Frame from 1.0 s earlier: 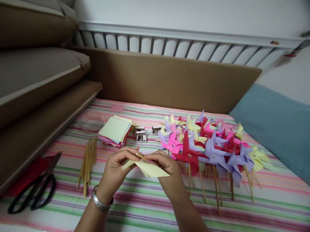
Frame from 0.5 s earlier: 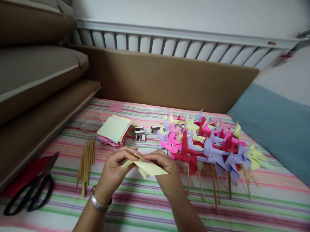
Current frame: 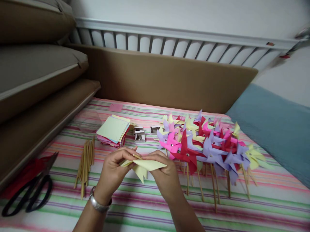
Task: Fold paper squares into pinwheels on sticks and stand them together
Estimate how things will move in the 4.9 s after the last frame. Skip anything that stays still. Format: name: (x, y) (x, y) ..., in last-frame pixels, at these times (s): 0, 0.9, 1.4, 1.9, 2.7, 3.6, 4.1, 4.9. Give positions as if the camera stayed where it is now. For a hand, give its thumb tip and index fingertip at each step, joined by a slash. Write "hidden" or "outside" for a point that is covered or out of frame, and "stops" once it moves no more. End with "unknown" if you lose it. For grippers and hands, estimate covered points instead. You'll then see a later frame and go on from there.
yellow paper pinwheel on a stick: (142, 166) (139, 163) (137, 160) (154, 165) (259, 158) (255, 161) stops
left hand: (138, 161)/(138, 163) (135, 159)/(132, 159) unknown
right hand: (146, 162)/(141, 158) (145, 163)/(140, 162) (143, 160)/(140, 154) (168, 180)/(165, 177) (260, 174)/(260, 173) (217, 224)/(204, 214) unknown

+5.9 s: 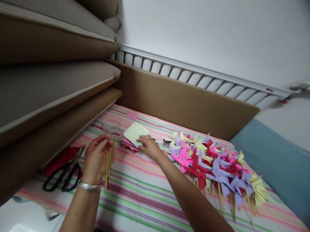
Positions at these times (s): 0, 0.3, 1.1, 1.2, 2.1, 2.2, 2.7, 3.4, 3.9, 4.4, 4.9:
light green pinwheel paper: (135, 133) (135, 133) (135, 134) (136, 134) (146, 151) (147, 151) (152, 151) (160, 154) (150, 156) (149, 156) (153, 159)
left hand: (109, 140)/(106, 136) (117, 140)/(114, 137) (132, 144)/(131, 141) (132, 144)/(131, 141) (144, 150)/(144, 146) (147, 150)/(146, 146) (154, 150)/(153, 144) (154, 147)/(161, 149) (150, 155)/(153, 152) (149, 154)/(152, 152) (157, 159)/(157, 156)
right hand: (140, 147)/(136, 141) (141, 144)/(137, 144) (140, 145)/(136, 141) (140, 145)/(137, 142) (155, 167)/(150, 162) (164, 168)/(161, 162) (166, 167)/(165, 161) (176, 163)/(171, 158) (166, 165)/(163, 165) (165, 170)/(160, 167) (161, 168)/(159, 169)

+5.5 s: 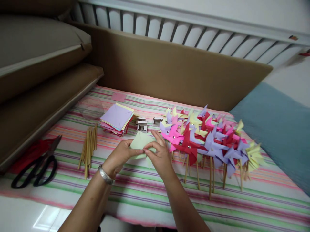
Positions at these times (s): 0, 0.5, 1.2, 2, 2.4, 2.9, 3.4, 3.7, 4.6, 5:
light green pinwheel paper: (142, 144) (144, 152) (149, 144) (144, 142) (147, 143) (147, 143) (133, 139) (133, 139) (142, 141) (142, 142)
left hand: (146, 151)/(146, 145) (142, 158)/(145, 145) (149, 146)/(148, 141) (146, 144)/(145, 141) (149, 146)/(148, 141) (148, 144)/(149, 142) (134, 137)/(135, 136) (133, 138)/(133, 136) (143, 144)/(143, 143) (144, 145)/(144, 145)
right hand: (145, 149)/(144, 150) (148, 153)/(150, 135) (151, 143)/(155, 132) (149, 143)/(157, 131) (148, 144)/(147, 142) (149, 143)/(148, 144) (144, 150)/(140, 144) (143, 150)/(137, 145) (143, 148)/(143, 150) (143, 149)/(143, 151)

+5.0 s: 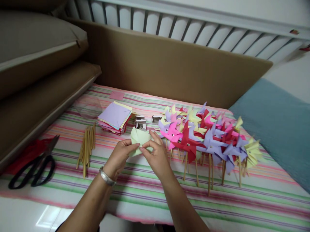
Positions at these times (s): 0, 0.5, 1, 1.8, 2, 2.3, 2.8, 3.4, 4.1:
light green pinwheel paper: (140, 140) (140, 140) (139, 140) (142, 144) (141, 145) (134, 140) (130, 139) (141, 141) (142, 142)
left hand: (142, 144)/(142, 144) (142, 145)/(142, 145) (141, 143)/(142, 142) (144, 144)/(144, 144) (144, 144)/(144, 144) (134, 138)/(133, 138) (130, 136)/(130, 136) (142, 142)/(142, 141) (144, 145)/(143, 144)
right hand: (142, 148)/(142, 149) (142, 147)/(142, 148) (143, 147)/(141, 147) (145, 145)/(144, 145) (145, 145)/(144, 146) (141, 148)/(138, 144) (138, 152)/(131, 152) (142, 145)/(143, 148) (144, 146)/(144, 147)

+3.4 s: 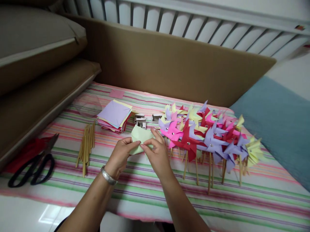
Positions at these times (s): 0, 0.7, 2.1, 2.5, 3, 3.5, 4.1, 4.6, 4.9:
light green pinwheel paper: (141, 139) (141, 141) (147, 143) (133, 138) (134, 138) (139, 143) (140, 143) (146, 154) (146, 155)
left hand: (142, 141)/(142, 140) (143, 144)/(143, 143) (149, 143)/(148, 141) (133, 137)/(133, 135) (135, 139)/(135, 138) (143, 144)/(143, 141) (143, 146)/(143, 143) (146, 156)/(147, 158) (147, 157)/(145, 160)
right hand: (142, 144)/(143, 146) (144, 145)/(143, 145) (149, 142)/(151, 133) (149, 143)/(146, 135) (141, 149)/(137, 149) (143, 146)/(143, 148) (144, 147)/(143, 147) (149, 154)/(145, 136) (150, 156)/(143, 141)

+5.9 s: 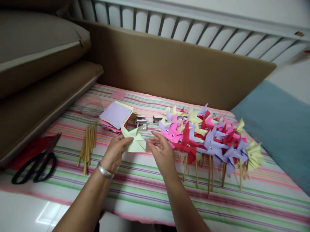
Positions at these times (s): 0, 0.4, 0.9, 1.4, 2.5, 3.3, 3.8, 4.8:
light green pinwheel paper: (134, 139) (130, 138) (134, 141) (139, 144) (141, 145) (72, 125) (74, 127) (108, 131)
left hand: (136, 138)/(136, 136) (130, 136)/(130, 136) (137, 141)/(137, 139) (143, 145)/(143, 143) (142, 149)/(145, 146) (73, 127)/(76, 125) (73, 128)/(81, 123) (109, 132)/(110, 127)
right hand: (149, 143)/(150, 133) (143, 149)/(137, 147) (143, 148)/(139, 148) (144, 147)/(143, 147) (141, 149)/(150, 132) (138, 126)/(141, 125) (136, 124)/(139, 123) (147, 158)/(145, 154)

